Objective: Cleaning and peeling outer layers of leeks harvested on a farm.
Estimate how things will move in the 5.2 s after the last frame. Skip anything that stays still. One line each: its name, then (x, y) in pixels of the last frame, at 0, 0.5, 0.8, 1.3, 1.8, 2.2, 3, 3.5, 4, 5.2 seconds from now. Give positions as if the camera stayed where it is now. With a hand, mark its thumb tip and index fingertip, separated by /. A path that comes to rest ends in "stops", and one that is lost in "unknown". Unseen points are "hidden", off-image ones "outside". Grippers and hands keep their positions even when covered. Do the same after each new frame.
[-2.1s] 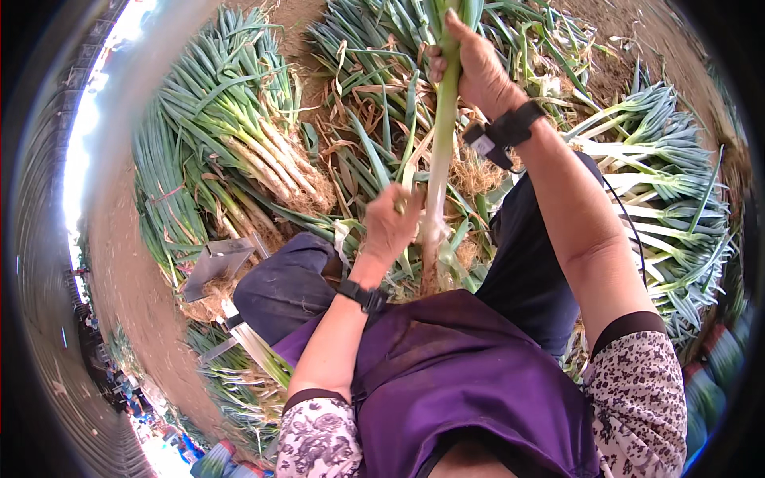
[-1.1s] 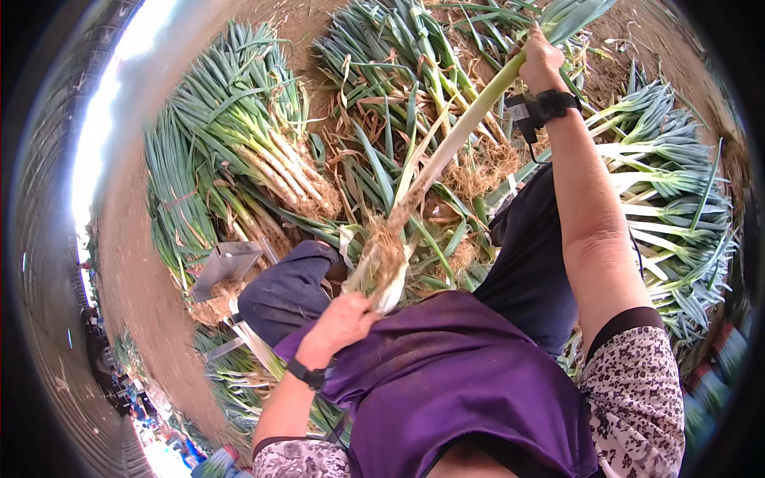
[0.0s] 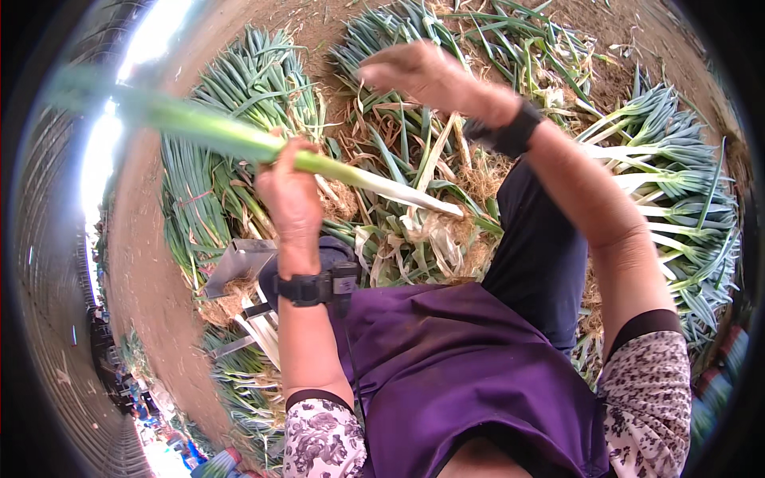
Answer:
leek with thick green leaves: (287, 155) (230, 269) (236, 314) (231, 344) (225, 356) (230, 359) (230, 367) (233, 373) (232, 379) (228, 383)
left hand: (292, 143)/(286, 134) (193, 268)/(215, 262) (198, 317)/(218, 311) (194, 356)/(213, 350) (183, 374)/(197, 355) (192, 361)/(201, 351) (189, 370)/(192, 355) (192, 388)/(192, 368) (190, 394)/(192, 379) (208, 378)/(212, 379)
right hand: (366, 75)/(361, 67) (375, 242)/(366, 214) (335, 277)/(322, 261) (371, 226)/(370, 223) (351, 271)/(338, 251) (355, 301)/(344, 288) (336, 317)/(324, 304) (340, 310)/(331, 305) (354, 296)/(342, 280) (348, 319)/(336, 314)

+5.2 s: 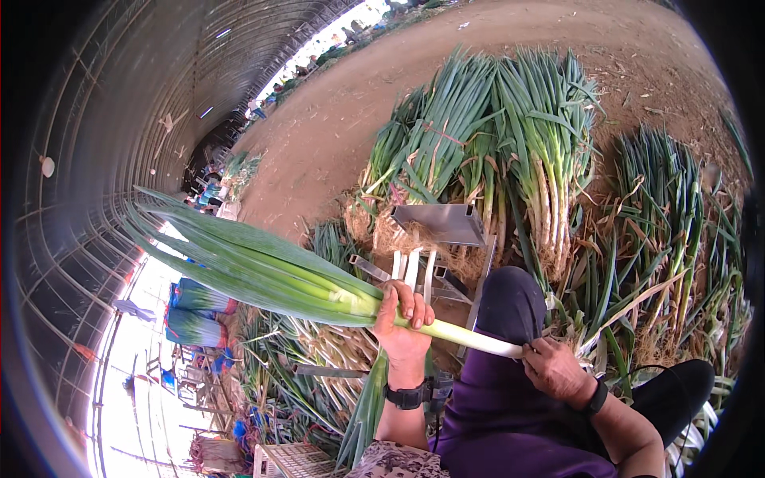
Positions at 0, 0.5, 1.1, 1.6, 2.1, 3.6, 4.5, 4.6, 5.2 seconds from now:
leek with thick green leaves: (388, 313) (393, 325) (418, 337) (421, 330) (415, 344) (392, 320) (397, 320) (398, 319) (392, 304)
left hand: (379, 292)/(389, 299) (387, 303)/(401, 309) (363, 317)/(387, 303) (368, 313)/(390, 301) (353, 331)/(370, 321) (350, 282)/(356, 291) (338, 289)/(359, 284) (340, 289)/(360, 283) (338, 268)/(352, 282)
right hand: (529, 366)/(528, 354) (529, 368)/(529, 362) (601, 333)/(603, 333) (523, 359)/(524, 354) (580, 349)/(587, 347) (543, 340)/(546, 337) (536, 349)/(538, 348) (537, 349)/(539, 349) (558, 345)/(559, 333)

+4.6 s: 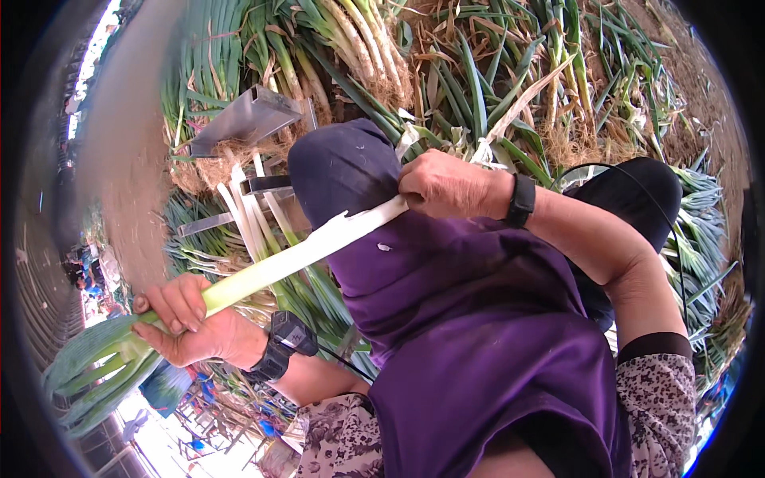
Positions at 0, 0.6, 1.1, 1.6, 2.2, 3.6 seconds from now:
leek with thick green leaves: (209, 300) (210, 271) (171, 263) (210, 165) (226, 110) hidden
left hand: (135, 328)/(141, 306) (137, 287)/(158, 287) (119, 273)/(138, 271) (157, 152)/(173, 152) (149, 130)/(169, 127) (509, 211)/(512, 168)
right hand: (419, 199)/(421, 197) (446, 177)/(440, 163) (438, 171)/(425, 118) (380, 160)/(375, 114) (638, 101)/(654, 55) (689, 148)/(683, 146)

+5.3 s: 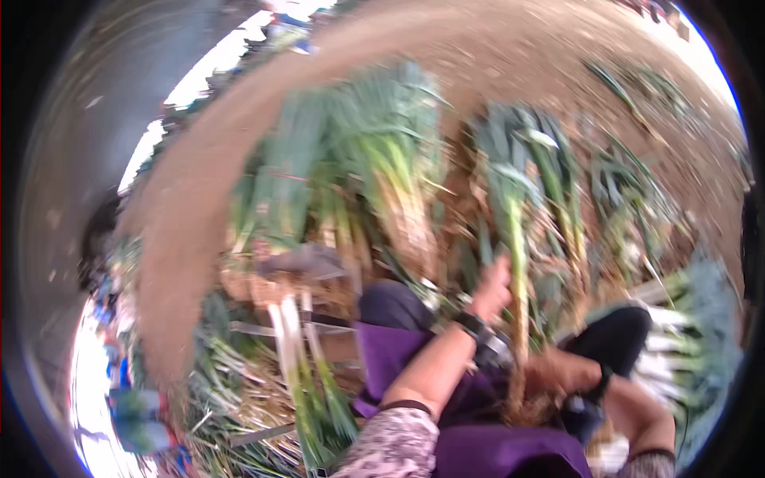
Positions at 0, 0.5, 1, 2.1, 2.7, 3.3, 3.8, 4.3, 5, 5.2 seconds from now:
leek with a bent leaf: (518, 245) (501, 254) (469, 242) (507, 219) (523, 206) (534, 206) (530, 216) (505, 219) (508, 218) (521, 211)
left hand: (523, 262)/(528, 265) (490, 297)/(487, 301) (486, 217)/(488, 221) (560, 219)/(561, 219) (572, 212)/(563, 203) (586, 236)/(584, 231) (569, 282)/(555, 277) (559, 234)/(549, 243) (548, 232)/(555, 234) (540, 245)/(544, 247)
right hand: (516, 383)/(513, 386) (519, 220)/(507, 232) (505, 284)/(502, 301) (549, 198)/(545, 205) (576, 181)/(569, 191) (582, 191)/(586, 198) (588, 198)/(586, 205) (565, 203)/(561, 200) (561, 209)/(548, 206) (559, 211)/(556, 203)

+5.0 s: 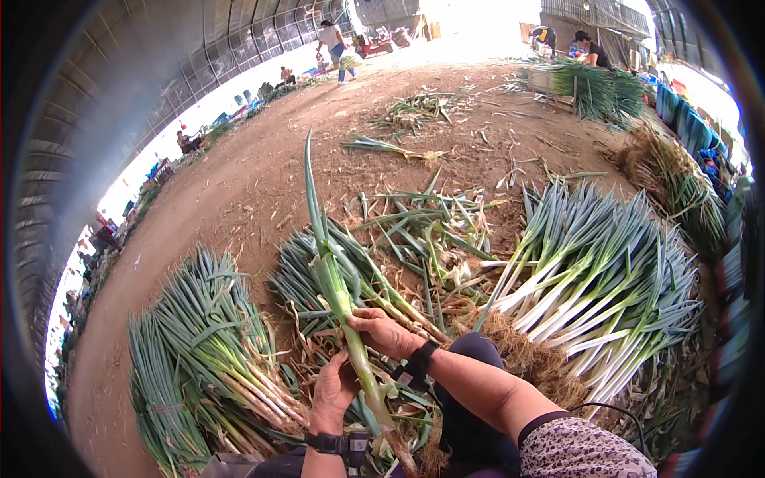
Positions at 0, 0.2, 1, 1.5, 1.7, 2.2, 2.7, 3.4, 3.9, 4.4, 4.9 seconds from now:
leek with a bent leaf: (350, 332) (355, 320) (354, 334) (343, 336) (340, 341) (342, 345) (336, 351) (347, 334) (293, 388) (274, 424) (219, 415)
left hand: (346, 350)/(354, 346) (357, 357)/(362, 355) (357, 369)/(353, 368) (345, 382)/(344, 383) (344, 382)/(336, 377) (345, 390)/(343, 399) (340, 394)/(334, 391) (370, 444)/(365, 452) (283, 374)/(289, 375) (253, 405)/(263, 406) (205, 404)/(208, 395)
right hand: (349, 323)/(341, 326) (353, 322)/(350, 315) (345, 311)/(341, 317) (335, 318)/(332, 320) (334, 327)/(330, 323) (332, 324)/(331, 326) (329, 326)/(322, 330) (340, 316)/(336, 317) (313, 422)/(313, 408) (366, 474)/(381, 469) (332, 423)/(325, 403)

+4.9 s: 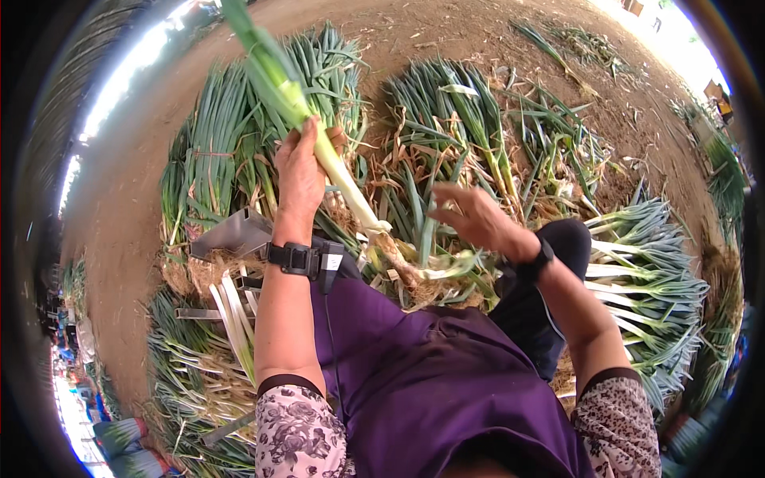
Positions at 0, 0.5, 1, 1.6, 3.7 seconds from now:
leek with a bent leaf: (320, 146) (456, 147) (504, 145) (558, 150) (537, 159)
left hand: (316, 123)/(321, 119) (454, 228)/(439, 213) (437, 257)/(433, 257) (407, 300)/(388, 302) (457, 232)/(454, 239)
right hand: (436, 220)/(435, 198) (447, 158)/(448, 157) (499, 138)/(498, 142) (573, 124)/(561, 129) (549, 131)/(539, 141)

